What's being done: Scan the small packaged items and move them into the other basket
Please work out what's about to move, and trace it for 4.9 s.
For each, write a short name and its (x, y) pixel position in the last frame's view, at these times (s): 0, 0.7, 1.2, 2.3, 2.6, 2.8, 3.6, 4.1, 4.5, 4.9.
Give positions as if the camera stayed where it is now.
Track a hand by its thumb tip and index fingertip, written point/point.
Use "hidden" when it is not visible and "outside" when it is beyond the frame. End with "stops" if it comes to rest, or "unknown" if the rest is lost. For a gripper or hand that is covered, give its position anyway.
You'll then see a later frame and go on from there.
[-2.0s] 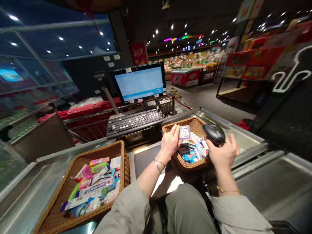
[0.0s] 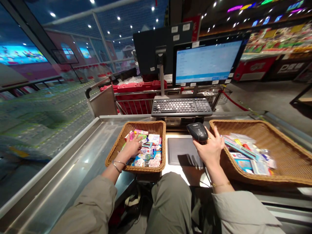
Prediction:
white candy stick pack with blue ends: hidden hidden hidden hidden hidden hidden (154, 139) (155, 125) (175, 124) (186, 124)
left hand: (140, 153)/(141, 150) (144, 140)/(142, 141) (138, 141)/(142, 135) (142, 139)/(146, 139) (133, 145)/(137, 144) (139, 143)/(142, 141) (154, 144)/(150, 141) (150, 129)/(149, 126) (169, 128)/(168, 123) (179, 127)/(179, 122)
right hand: (194, 138)/(198, 131) (196, 138)/(200, 132) (197, 139)/(201, 132) (197, 139)/(201, 132) (197, 139)/(202, 132) (197, 139)/(202, 132) (198, 140)/(201, 135) (195, 139)/(198, 134) (198, 139)/(200, 137) (198, 142)/(200, 138)

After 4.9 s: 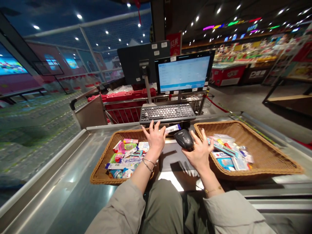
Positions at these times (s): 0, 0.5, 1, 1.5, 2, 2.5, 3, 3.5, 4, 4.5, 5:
black handheld barcode scanner: (184, 139) (183, 140) (184, 140) (187, 139) (188, 141) (191, 139) (216, 135) (250, 136) (286, 143) (288, 146) (251, 134)
white candy stick pack with blue ends: (172, 129) (172, 129) (173, 128) (174, 127) (175, 126) (176, 126) (190, 127) (207, 134) (228, 136) (224, 138) (224, 138)
left hand: (166, 133)/(166, 128) (167, 133)/(166, 128) (166, 133)/(166, 127) (168, 132)/(168, 126) (168, 131)/(169, 125) (170, 131)/(170, 125) (185, 131)/(185, 124) (200, 134)/(203, 129) (217, 136)/(225, 131) (211, 137)/(214, 127) (191, 139)/(192, 128)
right hand: (184, 146)/(185, 143) (184, 147)/(185, 145) (185, 147)/(185, 143) (188, 146)/(188, 143) (189, 147)/(190, 143) (191, 146)/(191, 143) (212, 141)/(219, 133) (241, 142)/(250, 136) (270, 147)/(280, 146) (272, 149)/(282, 151) (242, 141)/(251, 137)

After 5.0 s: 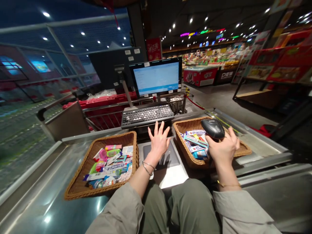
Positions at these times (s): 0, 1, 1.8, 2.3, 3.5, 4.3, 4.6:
black handheld barcode scanner: (213, 128) (166, 134) (167, 135) stops
left hand: (169, 138)/(169, 128) (127, 161)/(125, 155) (114, 163)/(115, 160) (114, 157)/(116, 153) (133, 154)/(133, 153) (112, 157)/(113, 153) (112, 161)/(114, 159)
right hand: (206, 134)/(213, 130) (163, 140)/(167, 135) (164, 141)/(168, 135) (165, 141)/(169, 135) (165, 142)/(168, 137) (164, 142)/(167, 138) (164, 143)/(167, 139)

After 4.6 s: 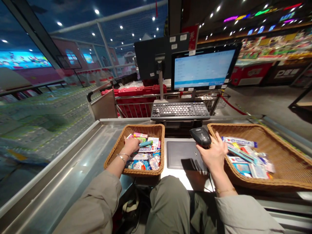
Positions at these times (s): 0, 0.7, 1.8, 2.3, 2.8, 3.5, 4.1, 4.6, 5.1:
black handheld barcode scanner: (201, 137) (201, 136) (197, 137) (196, 138) (195, 138) (200, 137) (255, 146) outside (264, 141)
teal and green candy roll: (145, 144) (151, 136) (177, 126) (178, 126) (178, 127) (181, 126) (223, 133) (248, 159) (248, 159)
left hand: (139, 146)/(140, 145) (145, 137)/(146, 134) (171, 131)/(171, 125) (171, 131)/(171, 125) (171, 131)/(171, 126) (174, 131)/(174, 125) (212, 134)/(215, 129) (244, 150)/(246, 140) (216, 143)/(216, 133)
right hand: (198, 142)/(201, 139) (199, 142)/(201, 138) (196, 144)/(199, 144) (196, 145)/(197, 143) (195, 146)/(196, 143) (199, 145)/(201, 143) unknown

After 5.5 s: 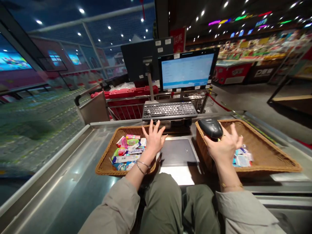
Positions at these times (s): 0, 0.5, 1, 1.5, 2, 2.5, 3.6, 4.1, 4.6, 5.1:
black handheld barcode scanner: (211, 128) (186, 130) (185, 133) (186, 133) (186, 133) (186, 133) (185, 134) (185, 134) (182, 135) (180, 136)
white candy stick pack with blue ends: hidden hidden hidden hidden hidden hidden hidden (143, 139) (150, 128) (165, 126)
left hand: (166, 135)/(165, 128) (144, 144)/(146, 138) (143, 149)/(146, 150) (144, 142)/(145, 138) (142, 143)/(141, 139) (135, 146)/(134, 138) (137, 151)/(137, 148) (136, 141)/(138, 141) (143, 135)/(145, 132) (157, 133)/(158, 129)
right hand: (204, 133)/(213, 125) (183, 135)/(188, 129) (182, 138)/(186, 132) (183, 139)/(187, 132) (183, 139)/(187, 133) (183, 139)/(187, 133) (183, 139)/(187, 133) (183, 140)/(186, 135) (181, 141)/(183, 139) (181, 143)/(182, 140)

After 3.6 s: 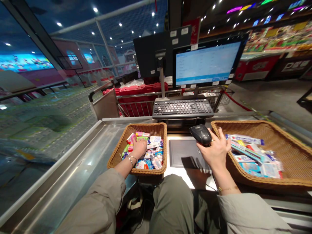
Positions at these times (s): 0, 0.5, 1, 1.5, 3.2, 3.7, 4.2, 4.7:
black handheld barcode scanner: (200, 135) (200, 135) (196, 136) (194, 137) (258, 140) outside (305, 150) (248, 134)
white candy stick pack with blue ends: hidden (153, 137) (162, 126) (178, 125) (219, 130) (254, 144) (250, 147) hidden
left hand: (147, 149)/(146, 145) (146, 139)/(148, 138) (154, 133)/(156, 130) (169, 132)/(170, 128) (203, 131)/(204, 129) (233, 140)/(238, 138) (225, 141)/(229, 131) (192, 139)/(194, 129)
right hand: (198, 140)/(202, 134) (197, 141)/(201, 136) (195, 142)/(198, 140) (196, 144)/(197, 141) (248, 145)/(264, 138) (301, 157)/outside (288, 154)/(300, 152) (238, 140)/(249, 134)

